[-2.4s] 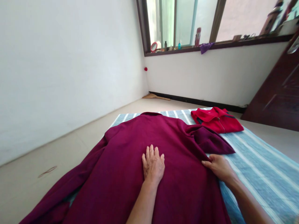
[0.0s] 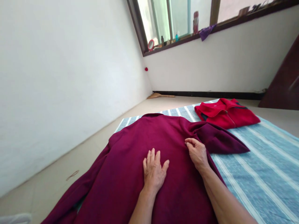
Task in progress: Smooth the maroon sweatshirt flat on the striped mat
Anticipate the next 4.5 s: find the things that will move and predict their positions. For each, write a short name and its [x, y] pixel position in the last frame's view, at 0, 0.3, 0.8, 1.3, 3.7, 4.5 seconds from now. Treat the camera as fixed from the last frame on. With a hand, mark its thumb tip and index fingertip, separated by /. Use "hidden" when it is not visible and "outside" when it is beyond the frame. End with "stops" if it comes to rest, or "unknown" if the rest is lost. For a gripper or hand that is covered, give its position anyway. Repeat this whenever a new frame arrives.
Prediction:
maroon sweatshirt: [152, 169] [153, 170] [154, 165] [153, 165] [152, 189] [151, 178]
left hand: [165, 161]/[159, 152] [164, 162]/[159, 153] [165, 153]/[168, 152] [167, 153]/[170, 154] [95, 167]/[93, 169] [166, 180]/[167, 167]

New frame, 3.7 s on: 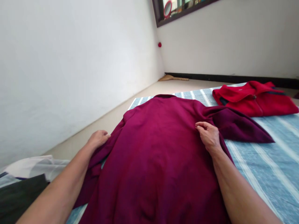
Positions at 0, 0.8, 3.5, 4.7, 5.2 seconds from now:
maroon sweatshirt: [159, 159] [159, 150] [171, 139] [185, 145] [176, 138]
left hand: [111, 135]/[109, 136] [172, 153]/[174, 144] [197, 128]/[191, 120] unknown
right hand: [197, 126]/[195, 124] [196, 125]/[193, 124] [207, 155]/[205, 153] stops

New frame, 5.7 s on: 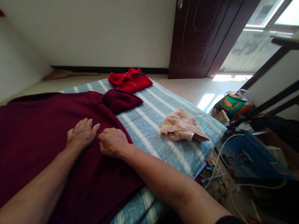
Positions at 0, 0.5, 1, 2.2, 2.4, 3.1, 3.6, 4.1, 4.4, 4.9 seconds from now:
maroon sweatshirt: [55, 152] [31, 179] [37, 166] [38, 170] [44, 170] [48, 169] [49, 166] [51, 164] [54, 165] [50, 169]
left hand: [97, 125]/[91, 120] [98, 130]/[93, 124] [91, 120]/[87, 117] [84, 124]/[73, 122] [84, 124]/[72, 122] [78, 126]/[71, 124] [63, 129]/[60, 124] [55, 126]/[50, 122] [57, 127]/[51, 124] [56, 135]/[61, 131]
right hand: [100, 144]/[101, 141] [106, 111]/[108, 113] [101, 97]/[103, 96] [70, 115]/[70, 113] [77, 117]/[81, 112] [78, 114]/[82, 114] [83, 115]/[81, 115] stops

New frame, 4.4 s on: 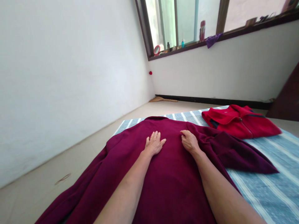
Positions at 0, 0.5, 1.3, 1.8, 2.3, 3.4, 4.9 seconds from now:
maroon sweatshirt: [154, 173] [154, 178] [152, 178] [152, 178] [151, 178] [152, 178] [154, 187]
left hand: [165, 139]/[160, 133] [167, 150]/[169, 146] [170, 186]/[172, 187] [172, 186]/[174, 187] [168, 180]/[171, 184] [171, 183]/[172, 186] [94, 149]/[92, 156]

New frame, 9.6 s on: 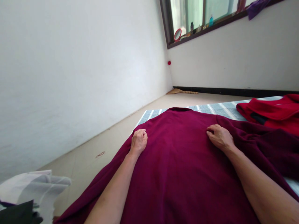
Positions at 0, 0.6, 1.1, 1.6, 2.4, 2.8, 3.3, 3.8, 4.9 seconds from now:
left hand: [144, 133]/[147, 135] [124, 145]/[123, 145] [142, 136]/[144, 136] [147, 141]/[150, 143] [146, 139]/[149, 139] [137, 136]/[139, 138] [148, 141]/[149, 145] [148, 141]/[152, 142] [123, 147]/[123, 147]

